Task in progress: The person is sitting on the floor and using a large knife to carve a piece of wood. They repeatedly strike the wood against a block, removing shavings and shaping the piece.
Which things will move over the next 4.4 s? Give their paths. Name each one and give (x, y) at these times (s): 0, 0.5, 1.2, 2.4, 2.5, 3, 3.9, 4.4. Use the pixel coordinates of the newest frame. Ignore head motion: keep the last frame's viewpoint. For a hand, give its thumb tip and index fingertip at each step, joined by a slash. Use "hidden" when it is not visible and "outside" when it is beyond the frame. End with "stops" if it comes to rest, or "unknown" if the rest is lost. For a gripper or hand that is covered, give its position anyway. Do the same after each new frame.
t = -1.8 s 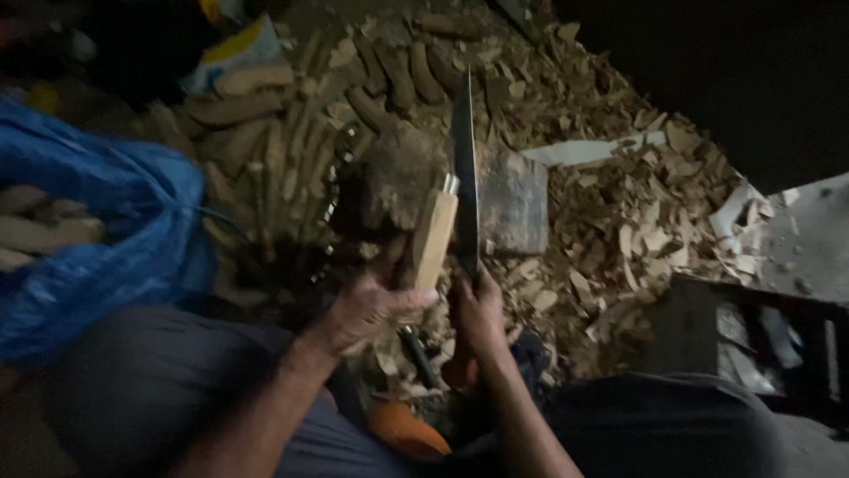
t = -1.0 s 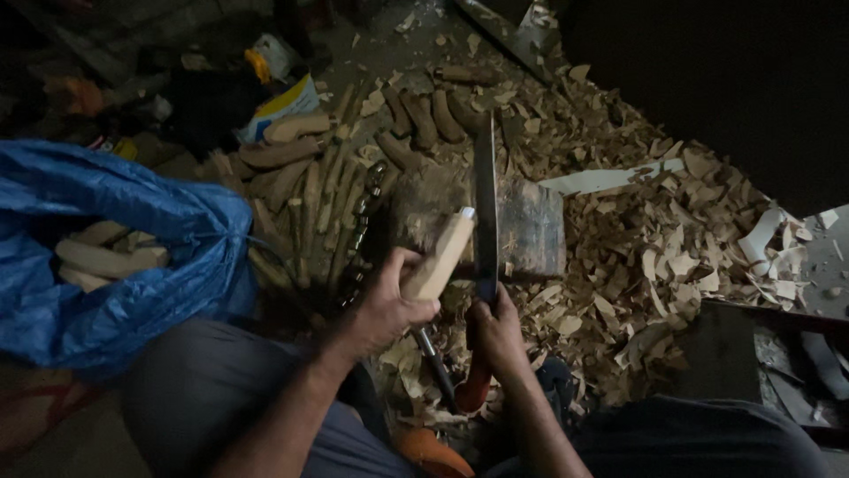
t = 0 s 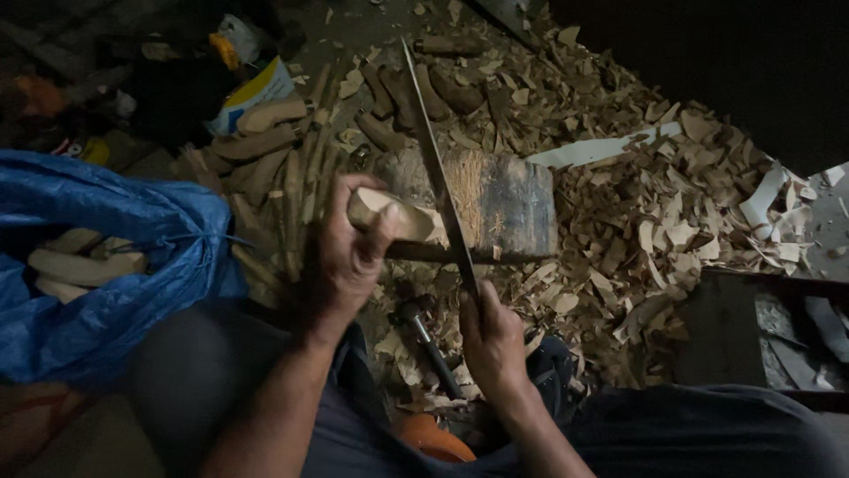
large knife with reddish handle: (451, 223) (437, 216) (448, 228) (448, 222) (457, 218) (460, 219) (449, 221) (521, 199)
carved wooden handle with metal ferrule: (394, 218) (393, 223) (397, 231) (393, 234) (396, 224) (400, 229) (410, 230) (399, 207)
left hand: (391, 212)/(378, 192) (401, 218)/(384, 201) (408, 227)/(390, 203) (417, 232)/(393, 201) (426, 239)/(393, 193) (416, 231)/(392, 197) (436, 230)/(411, 207) (389, 198)/(374, 172)
right hand: (464, 294)/(466, 293) (464, 305)/(462, 299) (460, 315)/(456, 315) (455, 308)/(455, 300) (456, 303)/(451, 294) (449, 301)/(450, 308) (464, 299)/(470, 283) (509, 296)/(502, 299)

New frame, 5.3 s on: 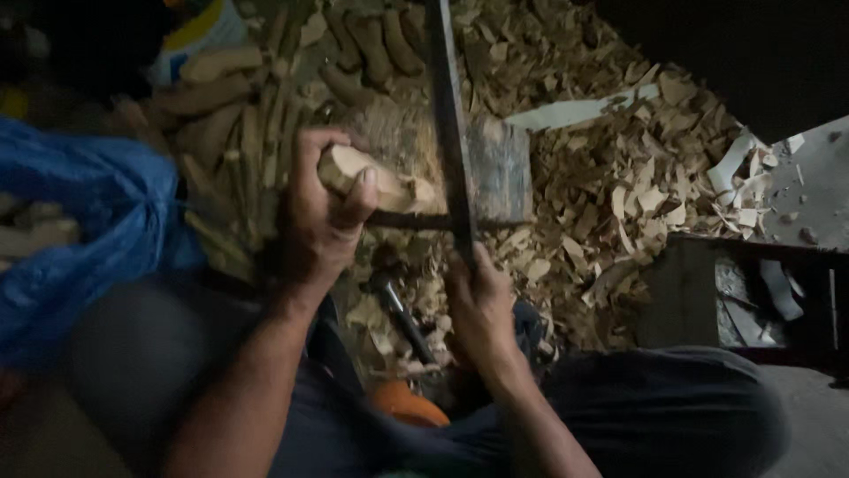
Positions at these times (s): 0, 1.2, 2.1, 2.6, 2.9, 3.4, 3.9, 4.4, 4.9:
large knife with reddish handle: (455, 179) (449, 211) (460, 186) (479, 182) (458, 190) (471, 178) (448, 196) (458, 204) (462, 184)
carved wooden handle with metal ferrule: (375, 182) (368, 185) (371, 184) (378, 174) (367, 183) (375, 174) (374, 179) (390, 135) (415, 229)
left hand: (370, 178)/(348, 145) (366, 174)/(349, 146) (383, 179)/(359, 144) (381, 180)/(360, 156) (380, 180)/(357, 145) (379, 175)/(357, 145) (388, 171)/(361, 141) (418, 176)/(406, 163) (393, 206)/(434, 228)
right hand: (454, 259)/(449, 264) (455, 261)/(453, 256) (465, 256)/(459, 240) (476, 265)/(472, 259) (461, 252)/(459, 237) (468, 260)/(465, 256) (455, 257)/(453, 250) (455, 264)/(453, 262) (459, 277)/(453, 288)

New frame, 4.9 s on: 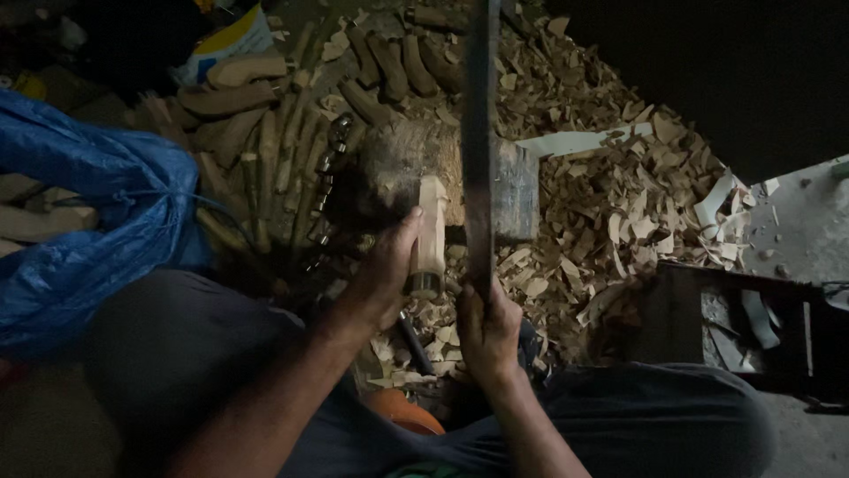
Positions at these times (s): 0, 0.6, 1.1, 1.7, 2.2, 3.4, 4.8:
large knife with reddish handle: (479, 197) (599, 161) (485, 189) (442, 203) (461, 199) (448, 213) (465, 197)
left hand: (412, 211)/(445, 235) (417, 211)/(436, 234) (416, 197)/(444, 211) (417, 209)/(436, 216) (423, 207)/(437, 205) (420, 201)/(435, 197) (418, 205)/(429, 213)
right hand: (469, 285)/(461, 294) (494, 297)/(484, 304) (478, 284)/(471, 266) (460, 277)/(458, 271) (478, 288)/(473, 280) (466, 278)/(462, 255) (464, 265)/(462, 255)

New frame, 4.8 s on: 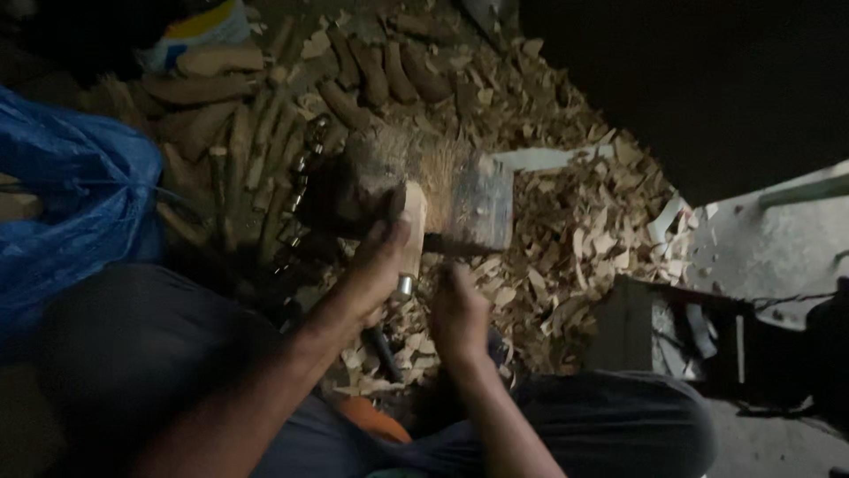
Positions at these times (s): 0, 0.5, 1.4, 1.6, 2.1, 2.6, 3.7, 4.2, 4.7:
large knife with reddish handle: (448, 212) (431, 222) (434, 185) (431, 195) stops
carved wooden handle with metal ferrule: (413, 235) (406, 233) (423, 201) (433, 205) (478, 240) (494, 253) (429, 219) (405, 199) (366, 177)
left hand: (400, 220)/(410, 229) (397, 220)/(413, 238) (409, 238)/(425, 198) (415, 245)/(431, 193) (443, 287)/(463, 230) (447, 285)/(444, 255) (396, 183)/(404, 149) (381, 171)/(374, 142) (343, 153)/(317, 144)
right hand: (444, 278)/(442, 269) (437, 278)/(433, 277) (427, 242)/(450, 216) (443, 243)/(457, 218) (490, 278)/(529, 205) (535, 279)/(555, 218) (444, 285)/(466, 240) (435, 261)/(460, 220) (444, 275)/(456, 242)

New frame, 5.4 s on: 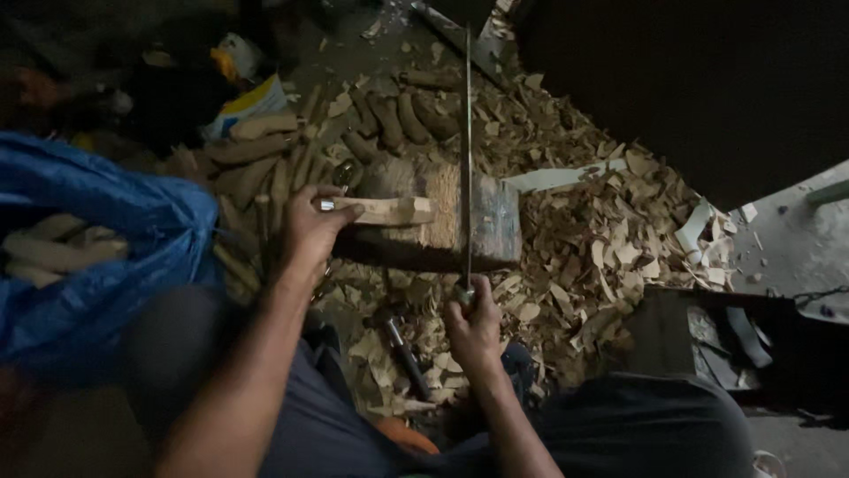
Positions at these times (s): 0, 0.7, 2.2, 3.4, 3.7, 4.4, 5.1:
large knife with reddish handle: (467, 199) (449, 237) (441, 251) (620, 206) (445, 245) (544, 206) (523, 216)
carved wooden handle with metal ferrule: (378, 211) (381, 225) (386, 234) (383, 221) (383, 238) (387, 228) (389, 212)
left hand: (360, 210)/(343, 192) (349, 218)/(354, 216) (349, 231)/(349, 233) (355, 220)/(353, 222) (350, 244)/(354, 238) (359, 225)/(357, 228) (352, 207)/(354, 205)
right hand: (454, 302)/(459, 287) (436, 320)/(439, 298) (420, 323)/(422, 311) (477, 284)/(480, 286) (445, 337)/(450, 330) (488, 302)/(490, 303) (464, 271)/(463, 280)

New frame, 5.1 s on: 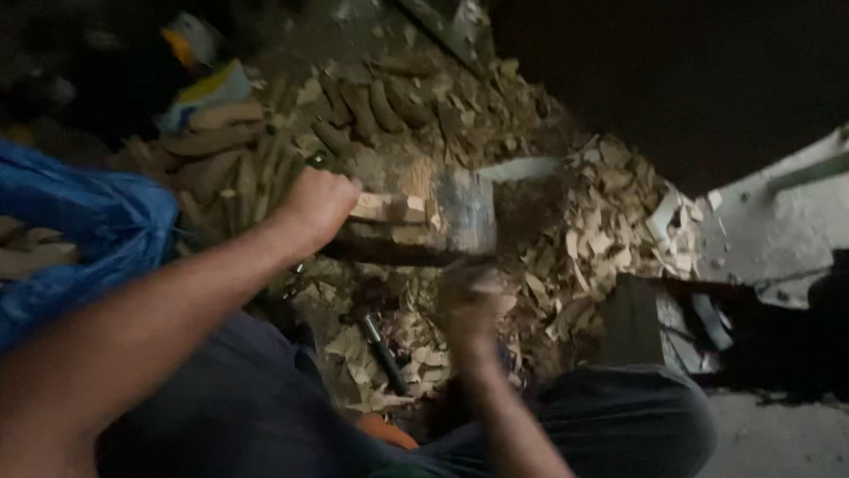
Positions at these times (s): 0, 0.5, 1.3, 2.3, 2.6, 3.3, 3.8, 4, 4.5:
large knife with reddish handle: (511, 212) (501, 214) (428, 238) (439, 242) (461, 195) (499, 175) (531, 159) (421, 221) (419, 210)
carved wooden handle with metal ferrule: (375, 206) (365, 220) (373, 218) (375, 219) (377, 231) (373, 230) (368, 232) (373, 241) (368, 225)
left hand: (337, 200)/(339, 199) (324, 216)/(326, 214) (341, 212)/(342, 211) (349, 247)/(348, 205) (356, 261)/(351, 233) (345, 271)/(344, 244) (351, 274)/(342, 247) (342, 256)/(335, 255) (347, 246)/(347, 231)
right hand: (451, 267)/(450, 276) (465, 300)/(461, 310) (414, 324)/(418, 321) (423, 309)/(432, 304) (438, 298)/(447, 289) (426, 286)/(442, 265) (445, 293)/(455, 283) (409, 288)/(416, 272) (403, 288)/(411, 282)

